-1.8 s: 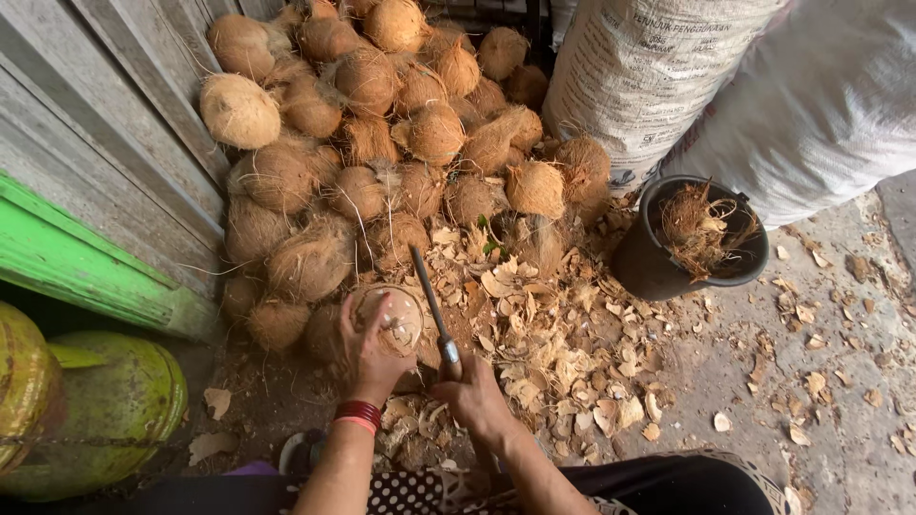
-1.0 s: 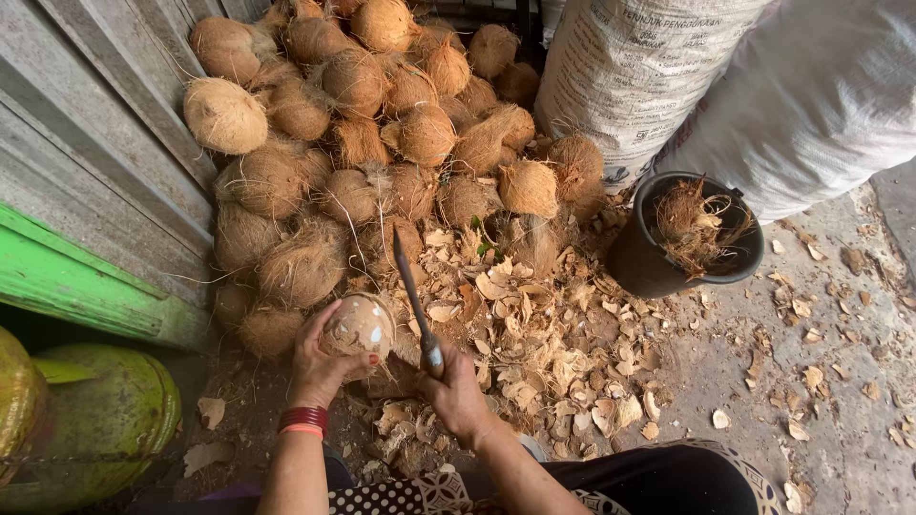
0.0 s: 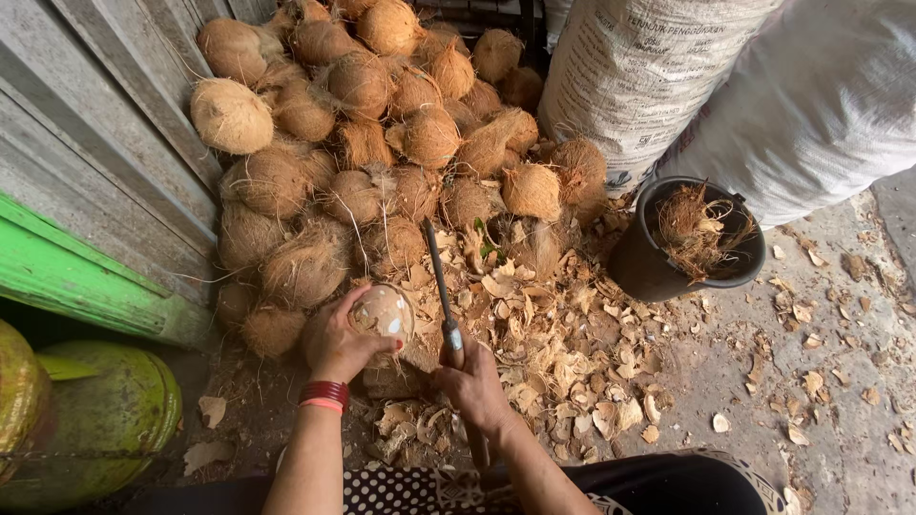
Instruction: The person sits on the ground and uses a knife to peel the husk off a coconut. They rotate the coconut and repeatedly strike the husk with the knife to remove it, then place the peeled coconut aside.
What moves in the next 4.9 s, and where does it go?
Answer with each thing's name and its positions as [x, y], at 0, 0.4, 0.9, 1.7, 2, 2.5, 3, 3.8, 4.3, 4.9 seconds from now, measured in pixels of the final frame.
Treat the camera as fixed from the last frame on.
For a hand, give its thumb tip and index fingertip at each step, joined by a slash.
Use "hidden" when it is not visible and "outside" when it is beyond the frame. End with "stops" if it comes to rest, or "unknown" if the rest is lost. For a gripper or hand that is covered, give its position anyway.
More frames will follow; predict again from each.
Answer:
partly shelled coconut: [378, 319] [380, 320] [381, 309] [394, 323] [397, 321] [372, 323] [382, 330] [393, 322] [384, 315] [385, 331]
large machete knife: [444, 298] [422, 325] [446, 327] [440, 328] [447, 299] [440, 345] [425, 303] [440, 337] [435, 324] [409, 327]
left hand: [401, 350]/[366, 290] [407, 347]/[382, 290] [399, 354]/[376, 289] [408, 359]/[403, 296] [406, 358]/[405, 301] [396, 353]/[361, 292] [404, 347]/[367, 304] [413, 348]/[388, 300] [404, 335]/[369, 290] [411, 343]/[385, 292]
right hand: [445, 376]/[451, 372] [434, 400]/[434, 391] [445, 385]/[441, 387] [436, 401]/[444, 391] [441, 388]/[453, 386] [446, 398]/[441, 404] [431, 387]/[437, 383] [427, 408]/[434, 395] [430, 402]/[435, 390] [433, 394]/[432, 386]

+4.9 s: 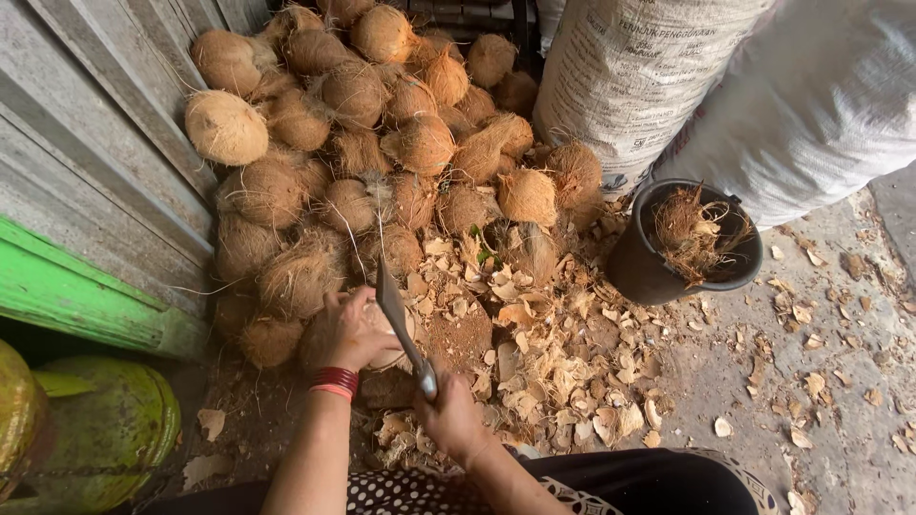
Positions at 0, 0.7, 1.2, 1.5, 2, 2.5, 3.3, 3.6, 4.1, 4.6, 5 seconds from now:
partly shelled coconut: [378, 333] [391, 309] [380, 323] [388, 328] [361, 323] [356, 331] [366, 328] [353, 324] [363, 320] [370, 326] [367, 315]
large machete knife: [402, 329] [436, 325] [423, 331] [476, 295] [447, 335] [386, 322] [411, 289] [410, 342] [399, 299] [426, 315] [410, 322]
left hand: [405, 345]/[378, 294] [403, 338]/[393, 285] [403, 353]/[384, 303] [403, 373]/[400, 316] [370, 336]/[332, 298] [375, 337]/[353, 299] [390, 356]/[347, 302] [382, 332]/[325, 306] [395, 343]/[336, 292] [400, 342]/[346, 284] [396, 346]/[353, 289]
right hand: [427, 395]/[426, 387] [425, 395]/[432, 382] [423, 406]/[427, 400] [442, 372]/[456, 373] [442, 397]/[442, 399] [412, 406]/[415, 398] [418, 378]/[421, 374] [411, 411]/[413, 407] [412, 388]/[417, 382] [428, 389]/[434, 378] [415, 394]/[411, 393]

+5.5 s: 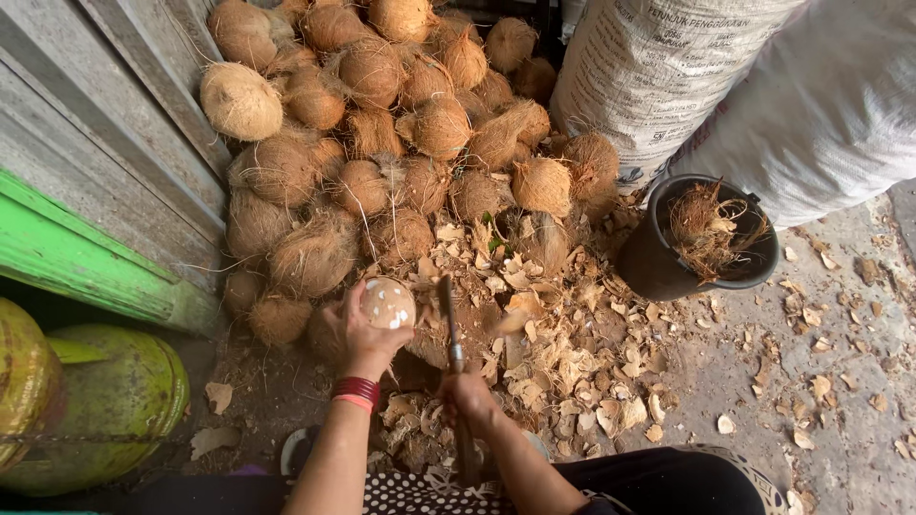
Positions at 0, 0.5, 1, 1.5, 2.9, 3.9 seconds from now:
large machete knife: [451, 326] [429, 318] [473, 285] [432, 335] [456, 299] [444, 320]
left hand: [410, 342]/[363, 285] [411, 351]/[393, 285] [403, 353]/[388, 286] [394, 340]/[364, 286] [400, 341]/[367, 286] [404, 353]/[390, 273]
right hand: [440, 386]/[448, 377] [440, 389]/[435, 380] [445, 372]/[456, 372] [428, 398]/[432, 391] [433, 380]/[442, 376] [445, 386]/[440, 374]

